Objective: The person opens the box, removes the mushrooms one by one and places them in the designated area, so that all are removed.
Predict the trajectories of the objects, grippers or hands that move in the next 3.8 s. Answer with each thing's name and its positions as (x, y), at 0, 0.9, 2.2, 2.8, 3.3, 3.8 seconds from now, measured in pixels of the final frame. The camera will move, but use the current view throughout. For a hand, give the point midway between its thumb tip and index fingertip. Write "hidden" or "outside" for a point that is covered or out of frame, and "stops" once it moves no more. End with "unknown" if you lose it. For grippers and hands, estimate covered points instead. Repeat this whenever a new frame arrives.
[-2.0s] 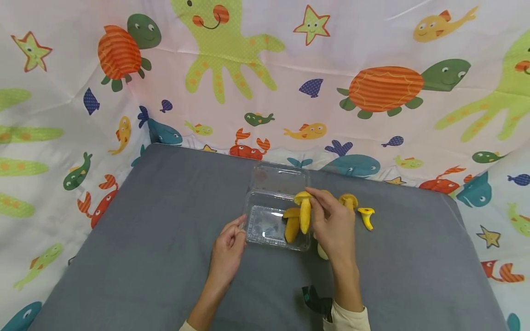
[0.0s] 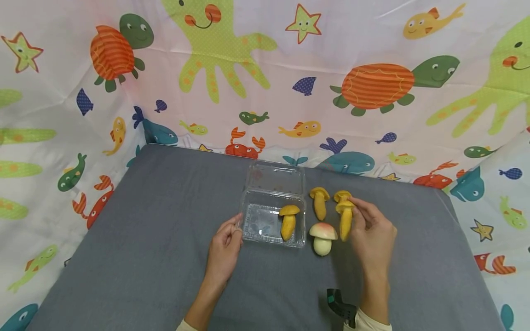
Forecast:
yellow toy mushroom: (345, 220) (350, 228) (348, 238) (346, 240) stops
right hand: (355, 203) (358, 210) (354, 221) stops

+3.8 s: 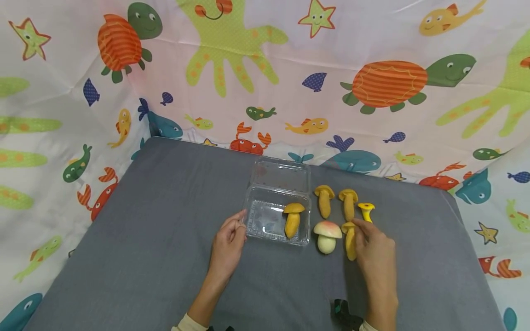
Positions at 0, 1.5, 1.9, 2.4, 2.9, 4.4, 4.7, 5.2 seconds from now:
right hand: (357, 223) (343, 195) (328, 195) (309, 202) (299, 207) (289, 208) stops

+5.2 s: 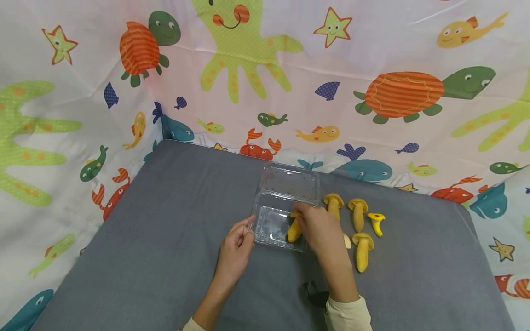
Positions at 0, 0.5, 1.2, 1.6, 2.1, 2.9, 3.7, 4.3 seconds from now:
yellow toy mushroom: (295, 228) (291, 226) (290, 227) (291, 227) (287, 226) (291, 220) (320, 219) (342, 220)
right hand: (297, 213) (294, 215) (294, 217) (295, 217) (290, 215) (295, 210) (323, 206) (346, 209)

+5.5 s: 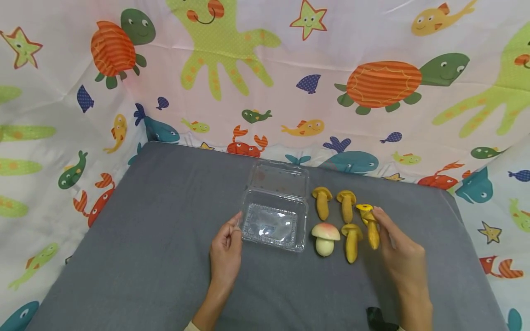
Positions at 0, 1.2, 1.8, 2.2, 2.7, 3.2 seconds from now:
yellow toy mushroom: (372, 230) (378, 240) (374, 243) (374, 247) (375, 251) (375, 252)
right hand: (377, 218) (379, 230) (372, 234) (371, 237) stops

